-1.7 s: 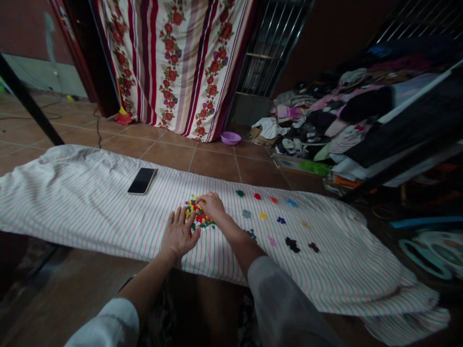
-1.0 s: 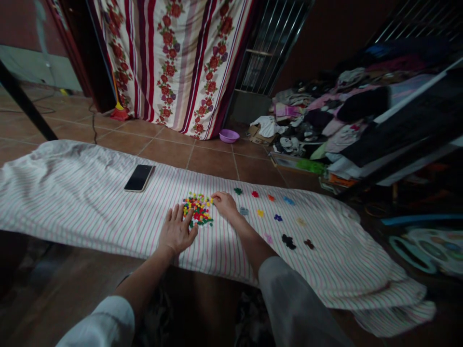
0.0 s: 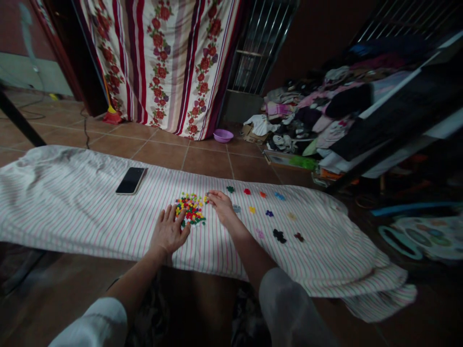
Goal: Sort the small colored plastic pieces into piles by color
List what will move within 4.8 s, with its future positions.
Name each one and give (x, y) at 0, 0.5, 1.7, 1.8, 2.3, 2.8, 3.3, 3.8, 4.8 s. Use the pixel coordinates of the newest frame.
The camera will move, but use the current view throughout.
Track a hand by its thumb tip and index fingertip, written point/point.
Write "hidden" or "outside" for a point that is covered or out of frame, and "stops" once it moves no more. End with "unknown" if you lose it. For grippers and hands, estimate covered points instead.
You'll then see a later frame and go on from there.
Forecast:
small gray plastic piece: (207, 196) (241, 206) (236, 220) (236, 220) hidden hidden hidden hidden hidden
right hand: (207, 194)/(209, 194) (241, 208)/(239, 205) (244, 225)/(233, 222) (244, 225)/(233, 223) (245, 222)/(235, 217) (210, 206)/(205, 205) (191, 199)/(189, 198) (191, 199)/(189, 198) (194, 197)/(195, 197)

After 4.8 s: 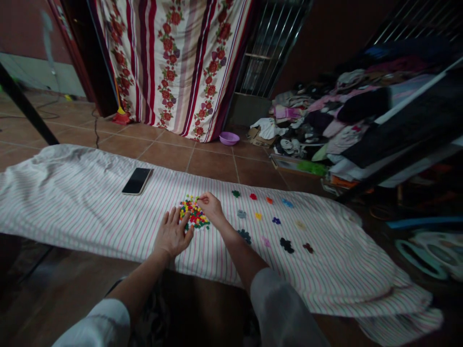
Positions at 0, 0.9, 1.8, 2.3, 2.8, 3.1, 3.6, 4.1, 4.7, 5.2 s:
small brown plastic piece: (198, 200) (228, 212) (315, 249) (310, 250) (309, 249) (308, 249) hidden hidden hidden hidden
left hand: (191, 228)/(189, 212) (190, 229)/(187, 215) (185, 232)/(185, 229) (184, 233)/(185, 230) (185, 233)/(184, 229) (185, 234)/(184, 232) (185, 232)/(187, 226) (187, 228)/(185, 214) stops
right hand: (199, 201)/(199, 200) (230, 215)/(225, 211) (320, 252)/(315, 245) (318, 252)/(315, 247) (317, 252)/(311, 246) (318, 254)/(310, 246) (322, 256)/(315, 247) unknown

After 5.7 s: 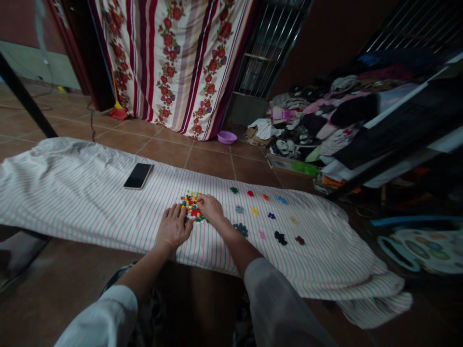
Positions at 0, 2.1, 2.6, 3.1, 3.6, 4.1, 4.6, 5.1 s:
small brown plastic piece: (198, 202) (298, 239) (298, 237) (298, 238) hidden hidden hidden hidden
right hand: (200, 202)/(197, 202) (302, 241)/(295, 236) (298, 240)/(296, 233) (302, 242)/(295, 236) (310, 245)/(303, 237) (288, 222)/(286, 215) (201, 203)/(194, 202) (196, 201)/(193, 201)

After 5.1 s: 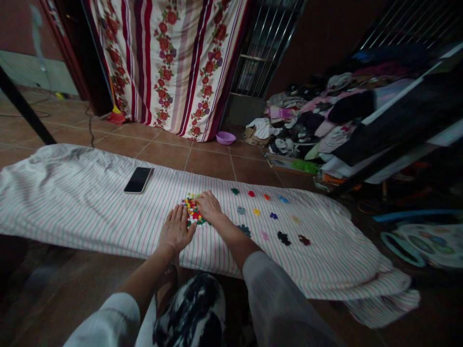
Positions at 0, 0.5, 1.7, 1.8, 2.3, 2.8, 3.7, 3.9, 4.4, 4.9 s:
small brown plastic piece: hidden hidden (272, 218) (292, 225) (306, 239) (304, 240) hidden hidden hidden hidden
left hand: (194, 223)/(186, 208) (193, 224)/(187, 208) (191, 227)/(190, 216) (191, 227)/(190, 218) (187, 230)/(191, 228) (186, 230)/(188, 227) (189, 225)/(187, 213) stops
right hand: (197, 203)/(194, 203) (195, 205)/(193, 205) (274, 222)/(270, 218) (294, 229)/(290, 224) (313, 241)/(304, 239) (306, 241)/(304, 236) (309, 240)/(302, 236) (315, 240)/(306, 237) (251, 208)/(247, 206) (203, 202)/(198, 203)

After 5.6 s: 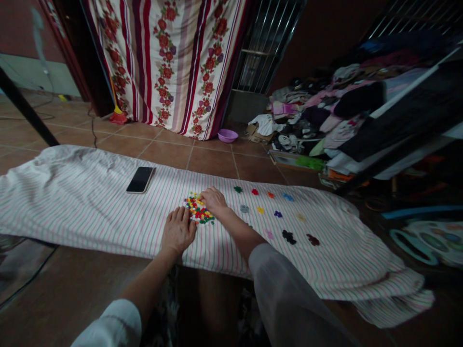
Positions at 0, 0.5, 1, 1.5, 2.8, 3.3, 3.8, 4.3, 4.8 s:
small brown plastic piece: hidden hidden (203, 197) (215, 200) (311, 237) hidden hidden hidden hidden
right hand: (202, 199)/(200, 200) (200, 201)/(198, 201) (205, 200)/(201, 198) (218, 202)/(215, 202) (317, 241)/(308, 236) (312, 237)/(307, 234) (299, 225)/(294, 223) (229, 213)/(224, 212) (197, 208)/(193, 208)

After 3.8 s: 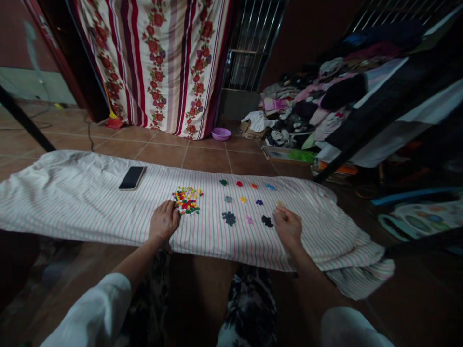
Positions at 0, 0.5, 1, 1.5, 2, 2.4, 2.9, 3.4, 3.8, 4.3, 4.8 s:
small brown plastic piece: hidden hidden hidden hidden hidden (189, 194) (203, 197) (231, 203) (286, 215) (287, 222) (287, 221)
left hand: (176, 211)/(175, 204) (174, 211)/(176, 205) (174, 210)/(175, 209) (174, 209)/(174, 208) (174, 210)/(174, 208) (174, 210)/(174, 207) (175, 212)/(175, 210) (175, 216)/(176, 214) stops
right hand: (274, 209)/(272, 208) (211, 202)/(207, 202) (184, 200)/(180, 200) (183, 196)/(182, 199) (182, 195)/(182, 197) (190, 195)/(188, 194) (207, 200)/(201, 198) (234, 206)/(230, 204) (288, 217)/(284, 215) (294, 223)/(289, 220) (287, 223)/(282, 220)

